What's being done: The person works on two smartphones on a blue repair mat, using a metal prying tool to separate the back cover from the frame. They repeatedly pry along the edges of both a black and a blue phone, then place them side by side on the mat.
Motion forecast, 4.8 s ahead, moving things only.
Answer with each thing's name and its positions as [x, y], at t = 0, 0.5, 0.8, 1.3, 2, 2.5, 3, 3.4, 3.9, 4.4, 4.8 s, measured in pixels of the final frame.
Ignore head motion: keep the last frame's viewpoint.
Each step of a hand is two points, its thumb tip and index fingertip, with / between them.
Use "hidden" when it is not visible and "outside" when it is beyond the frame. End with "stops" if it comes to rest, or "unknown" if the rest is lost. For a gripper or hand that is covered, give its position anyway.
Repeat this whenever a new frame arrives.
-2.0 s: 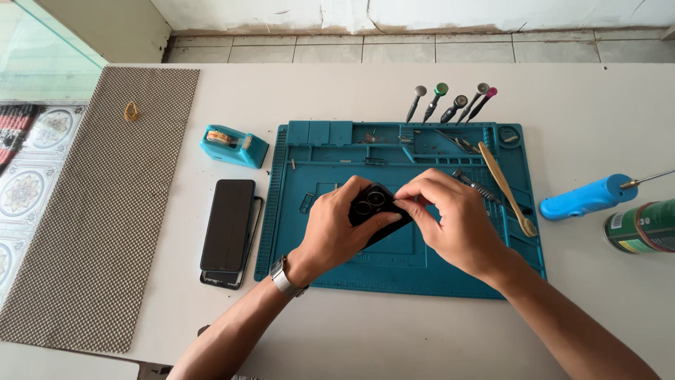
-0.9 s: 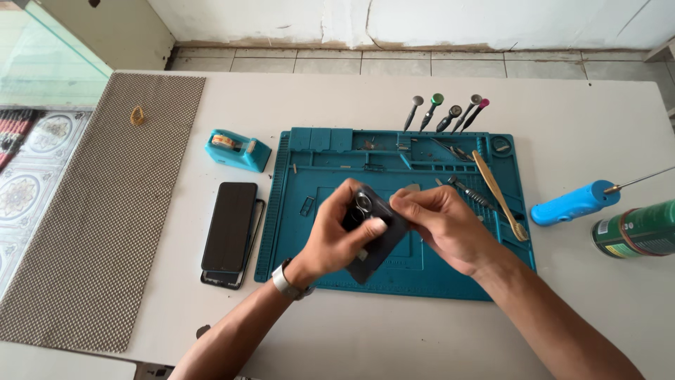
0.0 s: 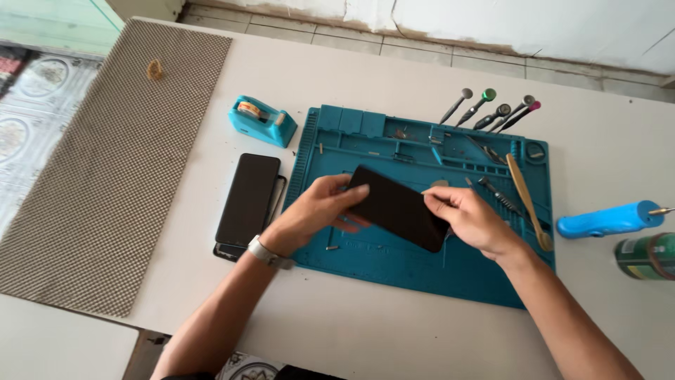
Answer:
black smartphone: [397, 208] [392, 225] [387, 219] [387, 219] [387, 219] [387, 219] [387, 219] [407, 227] [407, 236] stops
left hand: [364, 190]/[369, 193] [360, 224]/[338, 215] [314, 180]/[303, 144] [276, 134]/[264, 86] [277, 136]/[267, 107] [274, 135]/[280, 105] [305, 153]/[293, 97] [389, 234]/[378, 195] [389, 237]/[387, 211] [397, 235]/[385, 211] [394, 233]/[384, 211]
right hand: [424, 198]/[424, 215] [412, 217]/[418, 207] [389, 188]/[396, 179] [274, 107]/[282, 110] [273, 107]/[291, 112] [292, 115]/[298, 119] [359, 162]/[361, 161] [419, 219]/[420, 215] [416, 231]/[417, 227] [412, 223]/[417, 221] [416, 226]/[424, 224]

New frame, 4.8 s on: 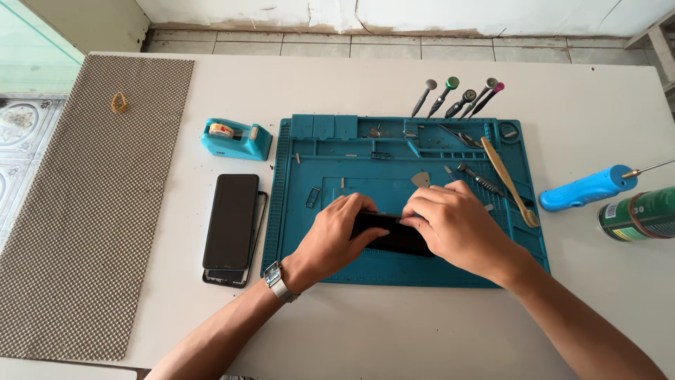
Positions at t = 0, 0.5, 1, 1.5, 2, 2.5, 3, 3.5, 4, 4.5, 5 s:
black smartphone: [394, 233] [393, 232] [401, 234] [405, 234] [398, 236] [389, 228] [370, 225] stops
left hand: [383, 233]/[369, 213] [384, 233]/[370, 213] [385, 236]/[393, 212] [382, 237]/[402, 217] [382, 238]/[390, 213] [379, 224]/[374, 196] [229, 140]/[223, 113] [228, 146]/[234, 120] [215, 151]/[236, 123] [214, 154]/[236, 124] [228, 144]/[240, 121]
right hand: [403, 224]/[411, 221] [402, 220]/[410, 217] [413, 235]/[411, 223] [409, 231]/[410, 221] [404, 230]/[408, 221] [348, 183]/[349, 168] [246, 129]/[253, 128] [249, 127]/[263, 135] [258, 136]/[268, 137] [263, 139]/[266, 138] [279, 129]/[286, 130]

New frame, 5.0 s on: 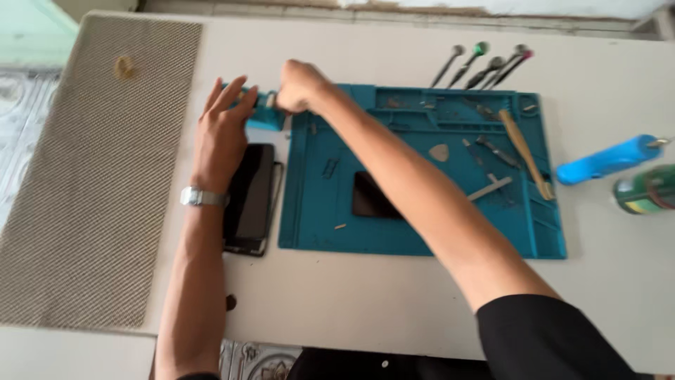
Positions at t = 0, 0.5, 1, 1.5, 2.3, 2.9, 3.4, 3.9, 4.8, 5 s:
black smartphone: [380, 196] [380, 196] [408, 200] [405, 199] [403, 197] [406, 201] [394, 200] [383, 198] [334, 116] [318, 100]
left hand: [240, 118]/[253, 93] [269, 123]/[264, 92] [388, 227]/[398, 213] [383, 229]/[396, 214] [394, 225]/[395, 212] [384, 226]/[400, 215] [382, 230]/[371, 165] [369, 228]/[352, 175] [263, 198]/[230, 192] [264, 199]/[232, 190]
right hand: [289, 105]/[296, 106] [343, 142]/[344, 142] [415, 226]/[415, 222] [400, 233]/[399, 227] [407, 229]/[405, 218] [414, 237]/[409, 224] [411, 230]/[413, 206] [402, 233]/[381, 211] [355, 151]/[343, 101] [330, 127]/[318, 81]

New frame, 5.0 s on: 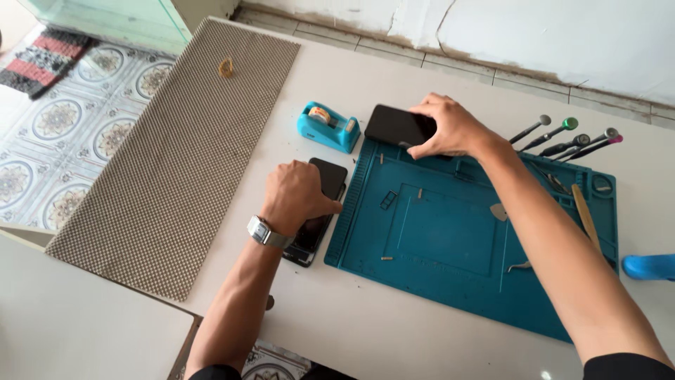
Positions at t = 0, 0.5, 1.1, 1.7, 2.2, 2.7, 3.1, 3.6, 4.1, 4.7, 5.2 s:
black smartphone: [407, 129] [416, 137] [416, 137] [416, 137] [416, 137] [425, 145] [488, 210] [472, 226] [467, 220] [472, 227] [470, 233]
blue-backed smartphone: [320, 203] [335, 195] [471, 249] [470, 267] stops
small black SIM tray: [388, 199] [388, 199] [389, 198] [391, 197] [452, 187] [539, 172] hidden hidden hidden hidden [486, 255]
left hand: [336, 210]/[308, 193] [357, 193]/[323, 189] [410, 212]/[411, 185] [392, 201]/[391, 198] [410, 174]/[410, 153] [416, 164]/[409, 118] [450, 220]/[466, 183] [445, 228]/[433, 176] [461, 223]/[445, 168] [466, 235]/[456, 205] [467, 244]/[461, 217]
right hand: [412, 157]/[411, 111] [440, 183]/[443, 142] [466, 286]/[487, 230] [447, 276]/[459, 203] [453, 197]/[445, 187] [545, 182]/[550, 161] [502, 243]/[505, 235] [498, 243]/[501, 235] [509, 230]/[495, 238] [519, 248]/[526, 238] [513, 259]/[507, 248]

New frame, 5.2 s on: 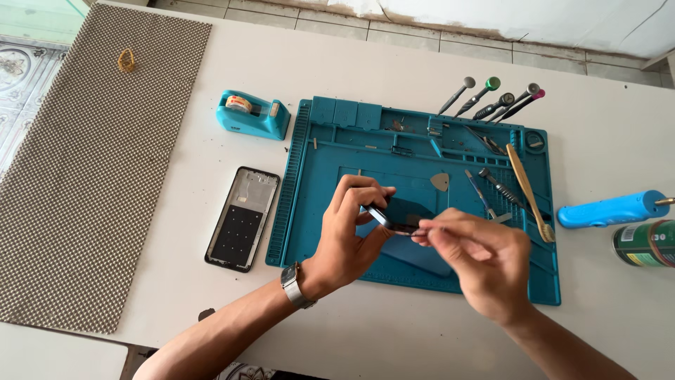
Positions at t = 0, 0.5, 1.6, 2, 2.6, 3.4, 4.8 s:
black smartphone: [398, 214] [398, 213] [392, 210] [395, 215] [397, 234] [343, 114] [343, 114]
blue-backed smartphone: [415, 252] [415, 252] [415, 252] [415, 252] [415, 252] [415, 252] [426, 216]
small black SIM tray: [420, 231] [441, 221] hidden hidden hidden hidden hidden
left hand: [396, 226]/[384, 200] [385, 223]/[378, 197] [383, 224]/[381, 207] [380, 230]/[387, 216] [384, 249]/[367, 227] [280, 135]/[266, 121] [391, 232]/[414, 197]
right hand: [435, 237]/[428, 226] [458, 235]/[455, 213] [412, 255]/[415, 234] [403, 270]/[413, 243] [412, 279]/[393, 200] [346, 157]/[358, 91] [413, 260]/[419, 205]

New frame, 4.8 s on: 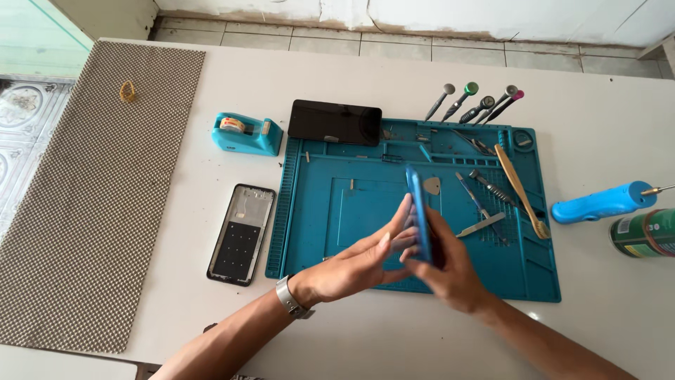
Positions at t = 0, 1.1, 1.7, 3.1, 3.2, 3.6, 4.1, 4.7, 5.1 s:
blue-backed smartphone: [421, 216] [317, 206] [384, 220] [253, 168] [256, 168] [312, 184] [399, 226] [415, 227] [415, 227]
curved metal tweezers: [480, 225] [480, 225] [472, 226] [352, 254] [350, 253] [419, 211] [520, 192] [543, 188] [564, 182]
left hand: [382, 234]/[405, 198] [282, 166]/[349, 188] [369, 202]/[382, 194] [224, 145]/[277, 156] [228, 145]/[280, 157] [327, 189]/[327, 172] [412, 248]/[417, 195] [524, 171]/[519, 178] [507, 152]/[489, 151]
right hand: [410, 261]/[414, 207] [483, 209]/[480, 190] [480, 228]/[486, 221] [366, 265]/[358, 251] [369, 261]/[358, 247] [442, 225]/[437, 217] [534, 204]/[538, 193] [569, 203]/[572, 195] [585, 199]/[587, 192]

